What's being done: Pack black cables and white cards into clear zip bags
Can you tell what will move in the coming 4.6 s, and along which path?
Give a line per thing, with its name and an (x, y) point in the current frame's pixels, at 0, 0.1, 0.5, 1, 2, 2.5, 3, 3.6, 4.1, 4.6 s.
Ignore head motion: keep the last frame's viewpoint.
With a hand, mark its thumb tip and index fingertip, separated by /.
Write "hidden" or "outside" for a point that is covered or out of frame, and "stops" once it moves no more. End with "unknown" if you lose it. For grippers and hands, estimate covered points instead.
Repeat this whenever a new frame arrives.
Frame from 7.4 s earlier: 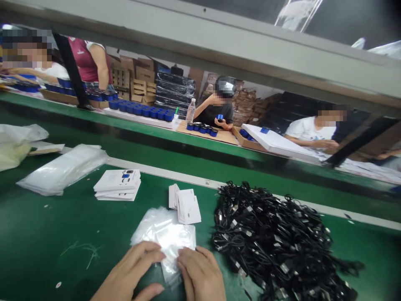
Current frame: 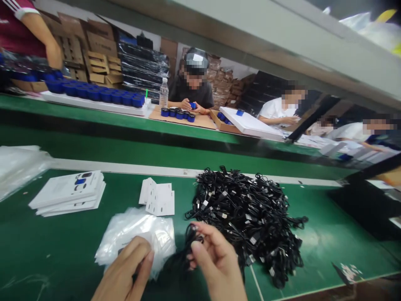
coiled black cable: (184, 253) (174, 255) (208, 237) (188, 237) (142, 248) (142, 263) (143, 283) (149, 279) (150, 281) (151, 282)
clear zip bag: hidden hidden (140, 261) (142, 260) (149, 262) (148, 269) (148, 277) (156, 271) (157, 267) (153, 278)
white printed card: hidden hidden hidden hidden hidden hidden (153, 287) (162, 280) (160, 283) (158, 286)
right hand: (195, 239)/(193, 227) (186, 242)/(185, 231) (199, 231)/(197, 225) (200, 234)/(204, 233) (160, 259)/(150, 259) unknown

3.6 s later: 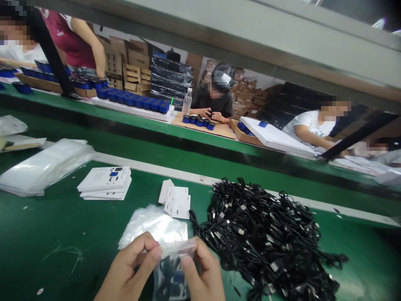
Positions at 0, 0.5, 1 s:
right hand: (186, 251)/(181, 261) (173, 258)/(177, 247) (183, 251)/(178, 267)

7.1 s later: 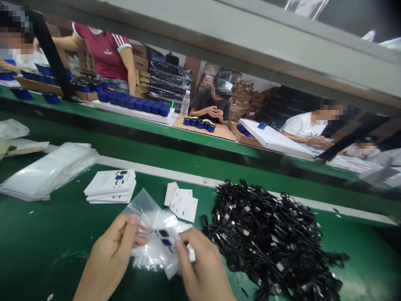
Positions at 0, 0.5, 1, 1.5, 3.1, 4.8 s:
clear zip bag: (145, 216) (146, 215) (136, 209) (159, 223) (157, 251) (175, 267)
white printed card: (168, 241) (155, 260) (163, 259) (170, 258) (150, 250) hidden
coiled black cable: hidden hidden hidden hidden (220, 226) (169, 253)
left hand: (138, 219)/(139, 230) (141, 217)/(139, 237) (133, 214)/(134, 228) (156, 232)/(153, 247) (174, 260)/(171, 271) (178, 278)/(186, 286)
right hand: (181, 239)/(176, 249) (164, 267)/(156, 267) unknown

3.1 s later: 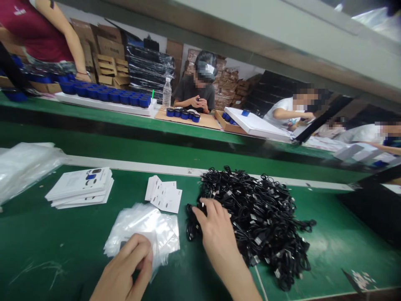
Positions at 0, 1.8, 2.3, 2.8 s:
clear zip bag: (135, 249) (154, 261) (160, 261) (157, 277)
white printed card: (127, 249) hidden hidden (160, 283)
coiled black cable: (202, 214) (147, 249) (151, 264) (156, 282)
left hand: (153, 254)/(151, 266) (155, 271)/(164, 277) unknown
right hand: (203, 218)/(192, 210) (169, 264)/(165, 259) (167, 285)/(166, 287) (173, 256)/(175, 254)

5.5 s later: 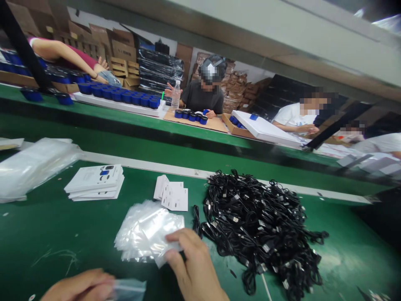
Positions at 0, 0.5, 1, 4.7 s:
clear zip bag: (167, 242) (167, 242) (158, 237) (160, 267)
right hand: (165, 246)/(163, 245) (156, 256)/(157, 244) (159, 264)/(157, 257) (168, 262)/(164, 280)

